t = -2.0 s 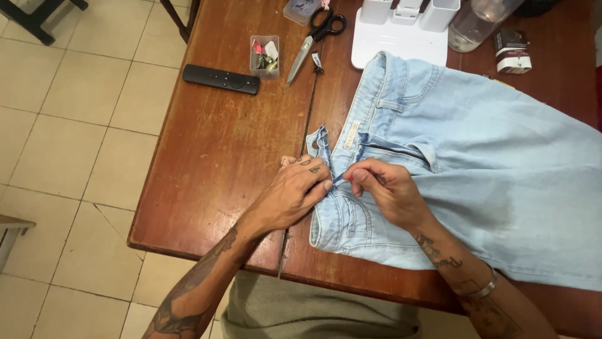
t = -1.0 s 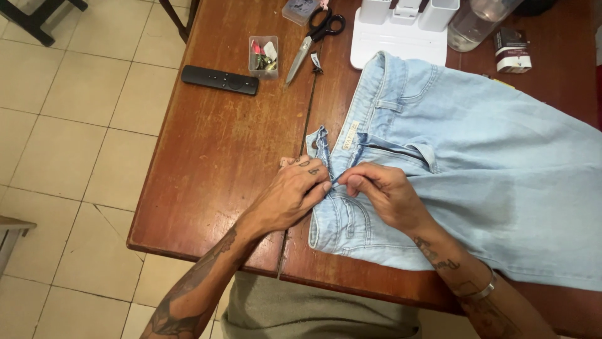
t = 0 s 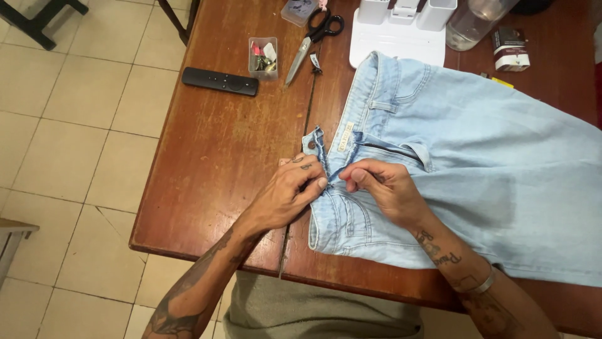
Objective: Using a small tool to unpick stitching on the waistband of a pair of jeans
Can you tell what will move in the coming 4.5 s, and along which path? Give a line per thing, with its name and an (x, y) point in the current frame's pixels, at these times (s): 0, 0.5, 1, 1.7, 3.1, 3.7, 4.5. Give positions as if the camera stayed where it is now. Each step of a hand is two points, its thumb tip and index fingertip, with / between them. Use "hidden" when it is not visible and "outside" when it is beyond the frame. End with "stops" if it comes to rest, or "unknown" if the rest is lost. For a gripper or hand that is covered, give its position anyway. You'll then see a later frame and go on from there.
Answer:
light blue jeans: (452, 171) (452, 171) (452, 171) (452, 170) (451, 169) (467, 169) (456, 165)
red-handled seam ripper: (344, 176) (344, 177) (345, 176) (346, 179) (341, 179) (368, 154) (346, 174)
left hand: (328, 180)/(314, 189) (327, 179)/(314, 189) (327, 179)/(316, 188) (327, 180)/(316, 188) (326, 180)/(317, 186) (350, 187)/(343, 177) (332, 184)/(325, 192)
right hand: (352, 171)/(341, 176) (350, 173)/(340, 177) (352, 171)/(341, 177) (355, 174)/(344, 181) (344, 175)/(336, 184) (376, 150)/(364, 147) (356, 169)/(346, 178)

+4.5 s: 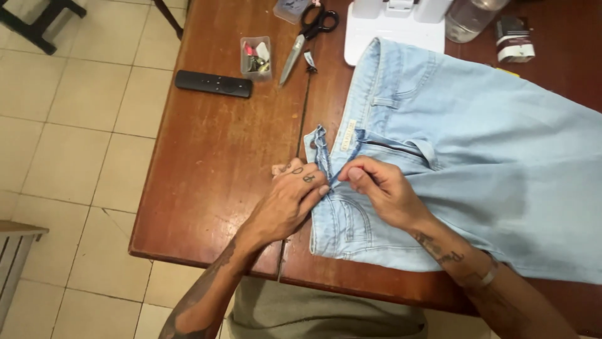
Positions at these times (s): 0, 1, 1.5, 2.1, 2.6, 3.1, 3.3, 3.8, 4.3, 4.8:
light blue jeans: (455, 167) (451, 171) (455, 170) (455, 171) (453, 171) (453, 170) (453, 172) (455, 172) (470, 179) (472, 173)
red-handled seam ripper: (343, 176) (332, 196) (355, 183) (348, 185) (350, 183) (331, 191) (330, 193) (353, 180) (395, 165) (410, 149)
left hand: (328, 188)/(321, 196) (324, 187)/(320, 195) (325, 184)/(319, 195) (326, 183)/(317, 195) (326, 183)/(318, 194) (327, 185)/(319, 192) (324, 188)/(317, 193) (325, 184)/(320, 195) (334, 203)/(328, 196) (330, 222)/(315, 218)
right hand: (353, 171)/(344, 180) (337, 195)/(327, 194) (345, 183)/(340, 185) (340, 184)/(335, 185) (339, 182)/(335, 184) (318, 199)/(319, 197) (321, 200)/(321, 197) (343, 178)/(339, 180) (382, 164)/(388, 157) (397, 151)/(395, 143)

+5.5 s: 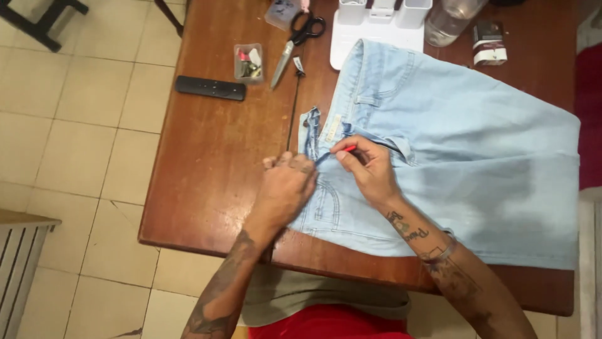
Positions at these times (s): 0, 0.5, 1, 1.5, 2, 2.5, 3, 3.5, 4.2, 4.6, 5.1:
light blue jeans: (438, 162) (435, 156) (436, 155) (430, 156) (423, 156) stops
red-handled seam ripper: (345, 150) (344, 151) (348, 147) (341, 156) (338, 156) (329, 159) (324, 163) (335, 157) (325, 165) (335, 157) (328, 159)
left hand: (319, 173)/(311, 172) (318, 176)/(310, 171) (312, 172)/(312, 171) (309, 165)/(312, 161) (307, 164)/(310, 160) stops
right hand: (337, 153)/(333, 148) (336, 156)/(331, 152) (342, 151)/(336, 151) (331, 163)/(330, 158) (333, 160)/(329, 159) (332, 156)/(324, 159) (324, 162)/(318, 160) (333, 155)/(327, 157) (320, 164)/(314, 164) (335, 154)/(327, 156) (328, 156)/(320, 159)

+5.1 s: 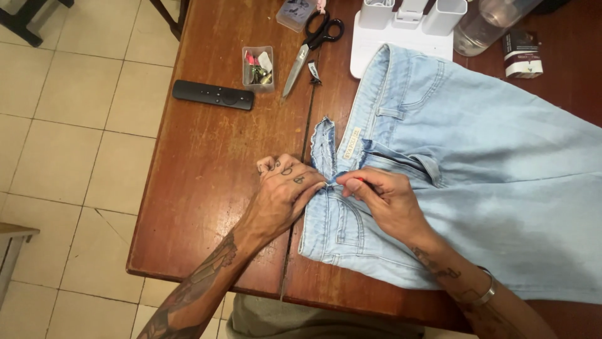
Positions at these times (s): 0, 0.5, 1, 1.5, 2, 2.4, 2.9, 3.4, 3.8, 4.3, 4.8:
light blue jeans: (459, 183) (459, 181) (462, 183) (460, 182) (459, 183) (457, 183) (457, 183) (456, 183) (462, 184) (469, 190) (460, 187)
red-handled seam ripper: (347, 182) (352, 175) (357, 173) (354, 180) (344, 189) (349, 182) (349, 183) (350, 174) (364, 170) (361, 192) (355, 198)
left hand: (322, 185)/(328, 184) (320, 184)/(327, 182) (338, 197)/(330, 192) (325, 187)/(321, 195) (322, 189)/(320, 195) (322, 186)/(319, 193) (322, 187)/(318, 194) (321, 187)/(318, 192) (335, 200)/(326, 188) (332, 208)/(331, 214) (329, 206)/(323, 211)
right hand: (347, 179)/(338, 181) (360, 170)/(348, 173) (358, 168)/(348, 174) (350, 178)/(340, 181) (341, 189)/(332, 189) (351, 179)/(340, 181) (347, 183)/(339, 184) (355, 172)/(345, 174) (365, 164)/(352, 169) (361, 190)/(351, 194) (354, 198)/(345, 197)

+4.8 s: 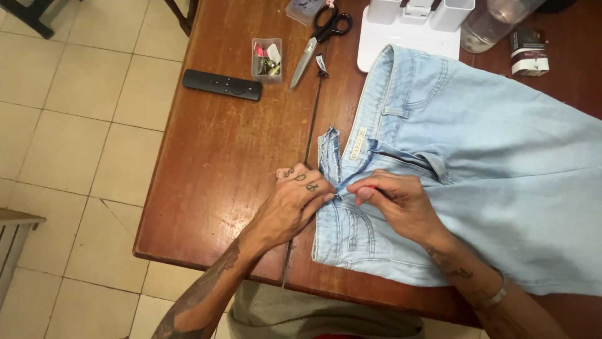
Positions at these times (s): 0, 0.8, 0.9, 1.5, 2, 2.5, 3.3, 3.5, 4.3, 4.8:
red-handled seam ripper: (359, 190) (354, 195) (351, 195) (349, 191) (376, 174) (361, 175) (360, 178) (359, 184) (358, 180) (354, 187)
right hand: (358, 190)/(349, 189) (354, 196)/(345, 195) (350, 199)/(341, 197) (352, 192)/(344, 189) (365, 180)/(364, 172) (357, 177)/(353, 176) (353, 179)/(351, 180) (349, 186)/(348, 187) (354, 179)/(348, 181) (346, 190)/(344, 191)

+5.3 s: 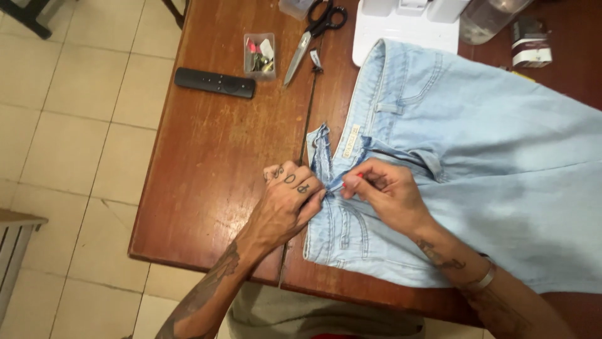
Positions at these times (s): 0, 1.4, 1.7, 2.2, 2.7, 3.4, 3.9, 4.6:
light blue jeans: (459, 176) (471, 182) (471, 184) (472, 187) (471, 186) (462, 183) stops
red-handled seam ripper: (355, 177) (368, 162) (374, 156) (362, 158) (352, 175) (347, 180) stops
left hand: (324, 191)/(317, 197) (337, 201)/(324, 177) (338, 196)/(320, 193) (339, 198)/(321, 203) (323, 200)/(319, 212) stops
right hand: (346, 179)/(342, 181) (359, 160)/(358, 153) (364, 155)/(362, 147) (356, 162)/(350, 153) (345, 176)/(338, 179) (340, 183)/(335, 188) stops

